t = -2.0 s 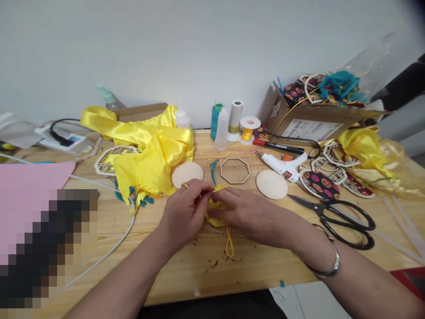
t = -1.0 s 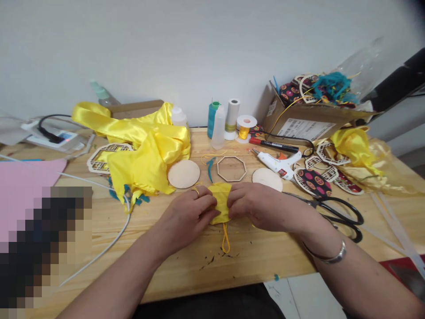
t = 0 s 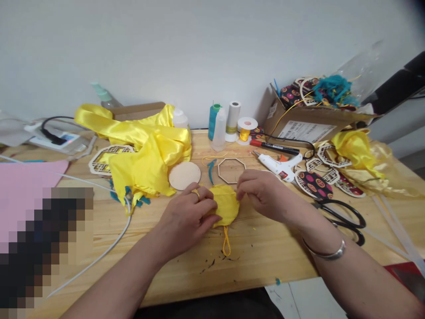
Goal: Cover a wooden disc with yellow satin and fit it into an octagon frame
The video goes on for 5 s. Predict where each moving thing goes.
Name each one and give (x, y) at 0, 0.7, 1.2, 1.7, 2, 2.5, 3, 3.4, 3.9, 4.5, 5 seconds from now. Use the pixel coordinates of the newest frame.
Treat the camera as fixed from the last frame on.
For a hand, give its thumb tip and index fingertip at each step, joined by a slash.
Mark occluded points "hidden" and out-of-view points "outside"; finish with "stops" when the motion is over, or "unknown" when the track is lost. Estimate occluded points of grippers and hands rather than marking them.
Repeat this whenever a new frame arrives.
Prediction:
left hand: (217, 214)/(217, 212) (213, 204)/(209, 198) (214, 207)/(216, 202) (202, 197)/(205, 195) (211, 206)/(221, 201) (198, 191)/(200, 192) (210, 204)/(209, 204) (203, 196)/(204, 196) (214, 212)/(216, 214) (200, 185)/(197, 187) (197, 184)/(198, 188)
right hand: (248, 193)/(236, 204) (239, 190)/(224, 194) (235, 200)/(219, 204) (253, 190)/(241, 198) (245, 195)/(229, 205) (244, 193)/(229, 203) (241, 199)/(224, 207) (242, 197)/(224, 204) (239, 211)/(231, 226) (254, 183)/(240, 180) (250, 194)/(236, 183)

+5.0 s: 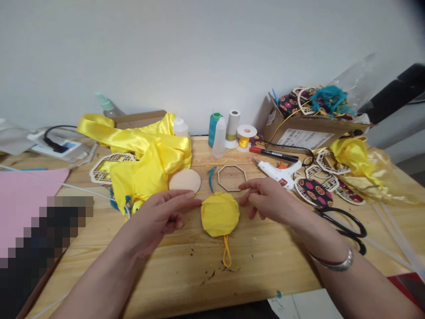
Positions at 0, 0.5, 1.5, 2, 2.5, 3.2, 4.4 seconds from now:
left hand: (198, 193)/(199, 197) (196, 193)/(198, 197) (198, 219)/(191, 202) (177, 232)/(197, 225) (178, 230)/(198, 224) (194, 228)/(203, 223) (218, 228)/(225, 222)
right hand: (250, 202)/(237, 191) (247, 204)/(233, 194) (235, 202)/(229, 200) (235, 205)/(227, 203) (228, 214)/(222, 194) (231, 213)/(223, 195) (232, 211)/(231, 184)

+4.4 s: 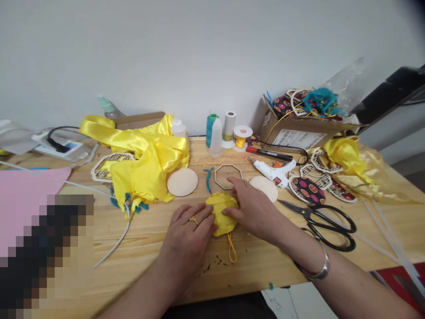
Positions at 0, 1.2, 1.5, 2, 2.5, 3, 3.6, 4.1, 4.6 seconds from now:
right hand: (227, 207)/(226, 182) (236, 206)/(233, 189) (235, 206)/(234, 188) (237, 208)/(235, 190) (235, 209)/(235, 190) (236, 210)/(233, 191) (229, 207)/(231, 196) (234, 211)/(230, 205) (229, 205)/(234, 209)

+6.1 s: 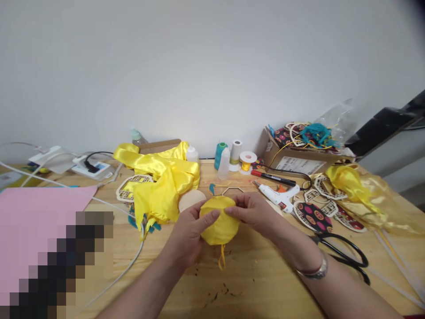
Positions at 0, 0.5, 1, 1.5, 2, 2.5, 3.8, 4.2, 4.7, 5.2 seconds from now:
yellow satin-covered disc with cord loop: (219, 221) (216, 224) (219, 220) (223, 214) (222, 215) (220, 226) (220, 227) (220, 228) (221, 229) (224, 236)
left hand: (221, 210)/(224, 201) (217, 211)/(219, 205) (202, 197)/(219, 203) (222, 217)/(228, 211) (216, 210)/(225, 210) (215, 207)/(222, 208) (224, 220)/(226, 213) (224, 220)/(226, 213) (225, 221)/(227, 216) (229, 228)/(230, 221)
right hand: (223, 210)/(226, 212) (222, 216)/(226, 219) (225, 211)/(228, 214) (228, 205)/(230, 208) (227, 207)/(229, 208) (224, 215)/(227, 219) (225, 217)/(231, 220) (225, 219)/(229, 221) (223, 205)/(232, 221) (220, 209)/(229, 216)

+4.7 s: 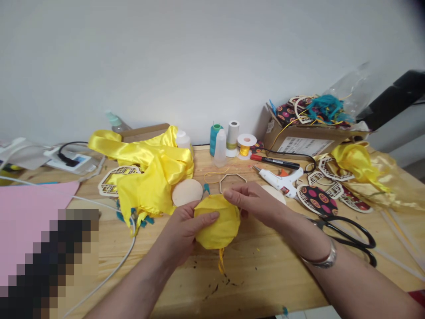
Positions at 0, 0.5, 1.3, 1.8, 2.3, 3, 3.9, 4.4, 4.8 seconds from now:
yellow satin-covered disc with cord loop: (217, 222) (221, 228) (204, 206) (202, 203) (200, 201) (200, 202) (201, 204) (195, 198) (195, 198)
black scissors: (335, 230) (335, 230) (335, 230) (335, 230) (335, 230) (328, 230) (259, 189) (241, 213) (236, 213)
left hand: (222, 212)/(224, 206) (226, 219)/(228, 211) (208, 197)/(210, 190) (206, 195)/(206, 190) (203, 194)/(205, 187) (202, 195)/(201, 185) (203, 195)/(201, 185) (196, 189)/(194, 179) (195, 190)/(194, 177)
right hand: (218, 195)/(229, 211) (216, 199)/(226, 206) (221, 189)/(223, 195) (215, 238)/(217, 207) (243, 230)/(246, 227) (339, 236)/(327, 225) (239, 190)/(242, 196) (221, 220)/(243, 219) (218, 219)/(239, 221)

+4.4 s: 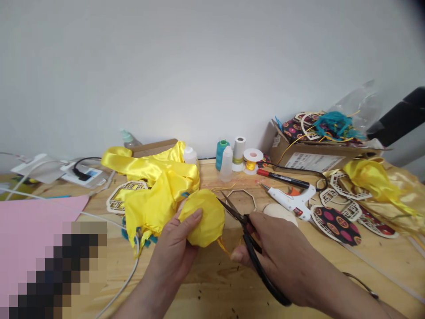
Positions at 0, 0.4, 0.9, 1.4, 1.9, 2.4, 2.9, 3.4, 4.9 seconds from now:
black scissors: (252, 241) (247, 241) (245, 241) (245, 240) (246, 240) (246, 239) (246, 236) (266, 217) (265, 236)
left hand: (203, 209)/(201, 197) (203, 210)/(201, 195) (203, 210)/(202, 196) (203, 210)/(204, 199) (203, 209)/(203, 200) (201, 209)/(200, 197) (202, 209)/(201, 198) (206, 210)/(206, 202) (209, 213)/(211, 205)
right hand: (229, 246)/(253, 243) (227, 244)/(249, 246) (226, 243)/(248, 246) (226, 242)/(250, 248) (228, 240)/(251, 250) (232, 237)/(249, 249) (232, 239)/(252, 247) (243, 227)/(259, 226) (247, 246)/(268, 243)

